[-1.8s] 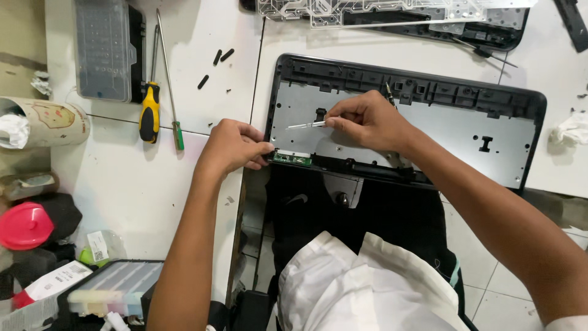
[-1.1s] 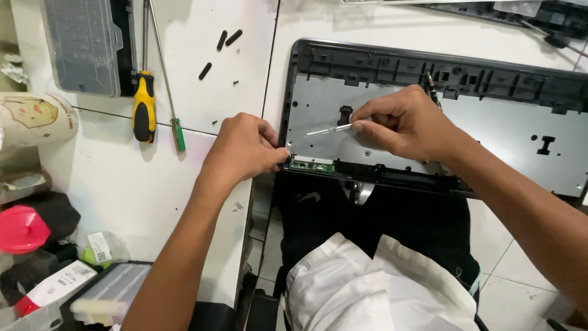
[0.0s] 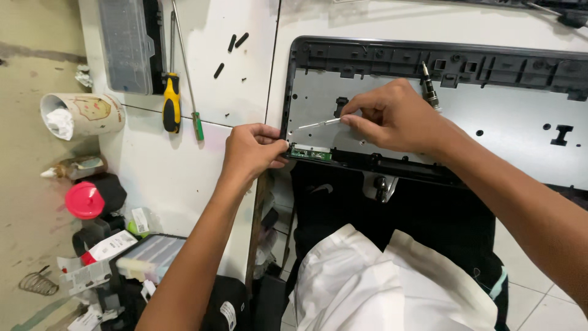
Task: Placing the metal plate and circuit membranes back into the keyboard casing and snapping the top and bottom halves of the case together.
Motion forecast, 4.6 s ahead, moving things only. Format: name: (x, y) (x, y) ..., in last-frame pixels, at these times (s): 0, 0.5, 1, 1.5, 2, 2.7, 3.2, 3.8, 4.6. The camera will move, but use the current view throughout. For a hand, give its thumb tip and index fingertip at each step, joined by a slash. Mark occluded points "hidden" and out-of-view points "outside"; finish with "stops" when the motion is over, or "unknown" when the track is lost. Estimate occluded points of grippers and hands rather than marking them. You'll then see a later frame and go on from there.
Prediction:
black keyboard casing with metal plate: (450, 117) (453, 120) (434, 117) (434, 115) (432, 116) stops
small thin metal strip: (321, 123) (320, 121) (310, 138) (310, 143) (310, 142) (312, 146) (313, 148) (319, 150) (318, 153)
left hand: (284, 147)/(281, 139) (286, 147)/(281, 136) (285, 148)/(284, 133) (285, 146)/(285, 131) (286, 147)/(285, 134) (292, 146)/(281, 136) (293, 145)/(298, 136) (302, 151)/(304, 151) (302, 155)/(304, 155)
right hand: (345, 119)/(339, 119) (344, 118)/(340, 120) (331, 137)/(329, 140) (334, 140)/(330, 144) (333, 140)/(333, 144) (339, 139)/(350, 145) (335, 154)/(329, 148) (336, 156)/(331, 151) (336, 159)/(335, 159)

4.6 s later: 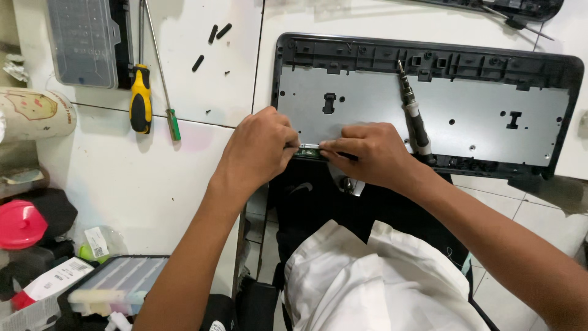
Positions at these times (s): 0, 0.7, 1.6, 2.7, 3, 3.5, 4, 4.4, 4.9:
black keyboard casing with metal plate: (420, 106) (420, 106) (419, 104) (430, 84) (419, 81) (419, 81) (425, 88) (426, 94) (419, 91)
small thin metal strip: (309, 146) (310, 142) (323, 144) (315, 134) (306, 131) (306, 134) (309, 128) (307, 118) (308, 107)
left hand: (290, 150)/(293, 149) (287, 144)/(291, 146) (303, 140)/(302, 150) (301, 140)/(303, 131) (291, 137)/(293, 130) (291, 139)/(295, 131) (293, 131)/(295, 127) (290, 121)/(293, 118) (291, 108)/(295, 102)
right hand: (328, 150)/(327, 150) (323, 144)/(327, 145) (356, 158)/(356, 132) (351, 143)/(343, 133) (346, 139)/(334, 130) (350, 147)/(354, 100) (359, 143)/(348, 125) (353, 144)/(344, 125) (349, 143)/(344, 119)

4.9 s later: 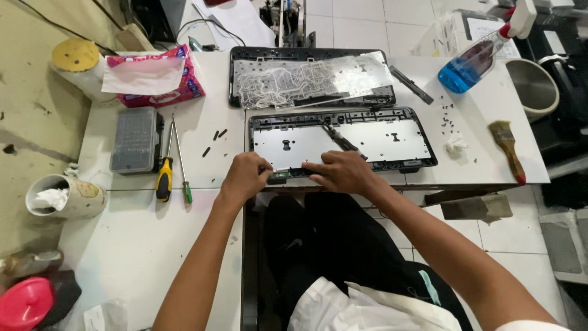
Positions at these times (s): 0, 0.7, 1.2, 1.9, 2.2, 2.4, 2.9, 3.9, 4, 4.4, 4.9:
left hand: (269, 173)/(271, 169) (278, 175)/(275, 170) (274, 185)/(275, 173) (273, 183)/(272, 173) (273, 183)/(272, 172) (272, 182)/(270, 172) (274, 185)/(271, 175) (274, 176)/(272, 173) (273, 176)/(272, 174) (273, 176)/(272, 176) (270, 169)/(272, 170)
right hand: (311, 178)/(304, 166) (427, 170)/(441, 163) (419, 168)/(439, 156) (394, 167)/(397, 157) (288, 179)/(292, 159) (280, 181)/(277, 165) (283, 182)/(282, 171) (357, 171)/(362, 171) (356, 171)/(362, 171) (335, 174)/(332, 165) (294, 171)/(290, 165)

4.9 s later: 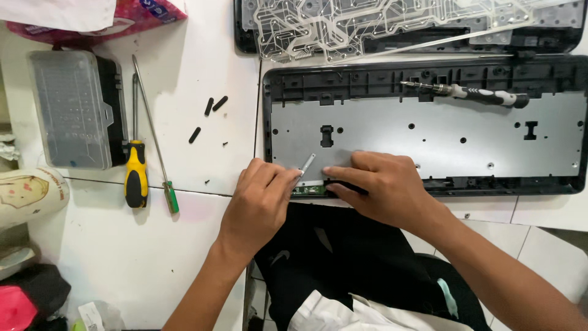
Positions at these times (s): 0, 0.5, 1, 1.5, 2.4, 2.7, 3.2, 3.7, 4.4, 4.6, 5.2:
small thin metal strip: (307, 164) (307, 166) (276, 145) (278, 144) (279, 144) (280, 144) (280, 144) (305, 168) (306, 171) (304, 182) (310, 178)
small white rubber strip: (311, 183) (305, 184) (298, 184) (299, 183) (292, 184) (293, 184) (295, 184) (305, 185) hidden hidden hidden
left hand: (296, 179)/(298, 177) (293, 176)/(293, 175) (270, 158)/(270, 159) (270, 160)/(270, 161) (270, 159)/(271, 162) (270, 161)/(271, 161) (270, 160)/(272, 161) (291, 176)/(290, 175) (288, 178)/(291, 182) (289, 178)/(294, 185) (295, 178)/(298, 184)
right hand: (334, 182)/(329, 171) (337, 181)/(320, 186) (337, 188)/(321, 189) (314, 190)/(316, 177) (315, 182)/(309, 181) (316, 181)/(309, 182) (322, 181)/(315, 179) (338, 172)/(330, 163) (321, 182)/(331, 176) (321, 183)/(317, 166) (333, 179)/(327, 173)

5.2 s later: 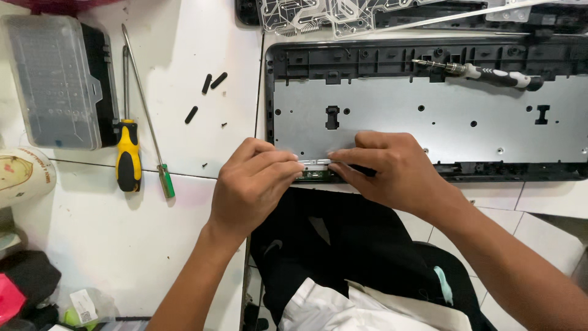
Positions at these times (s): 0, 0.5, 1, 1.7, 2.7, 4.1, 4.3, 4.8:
left hand: (299, 162)/(303, 168) (290, 164)/(294, 166) (257, 151)/(271, 141) (279, 162)/(282, 154) (288, 169)/(286, 164) stops
right hand: (338, 163)/(331, 157) (337, 166)/(330, 159) (336, 166)/(328, 161) (335, 169)/(328, 161) (334, 168)/(328, 164) (324, 164)/(333, 161) (327, 170)/(330, 164) (328, 174)/(326, 168)

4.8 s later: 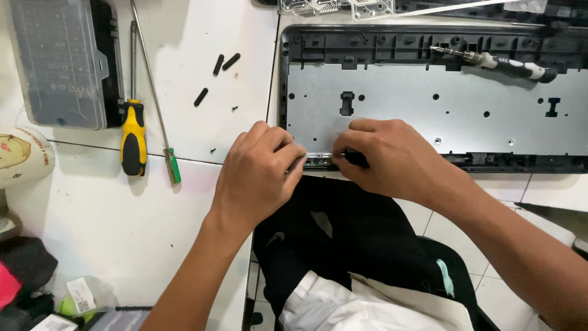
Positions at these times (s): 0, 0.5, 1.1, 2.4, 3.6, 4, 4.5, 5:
left hand: (302, 158)/(298, 156) (303, 154)/(306, 149) (303, 153)/(303, 151) (280, 157)/(291, 137) (287, 152)/(287, 139) (298, 150)/(289, 139) (297, 149)/(294, 145) (305, 158)/(307, 153)
right hand: (342, 163)/(340, 157) (337, 160)/(341, 153) (342, 157)/(342, 149) (340, 156)/(333, 150) (326, 158)/(333, 151) (330, 159)/(330, 151) (343, 152)/(340, 147) (339, 154)/(336, 151)

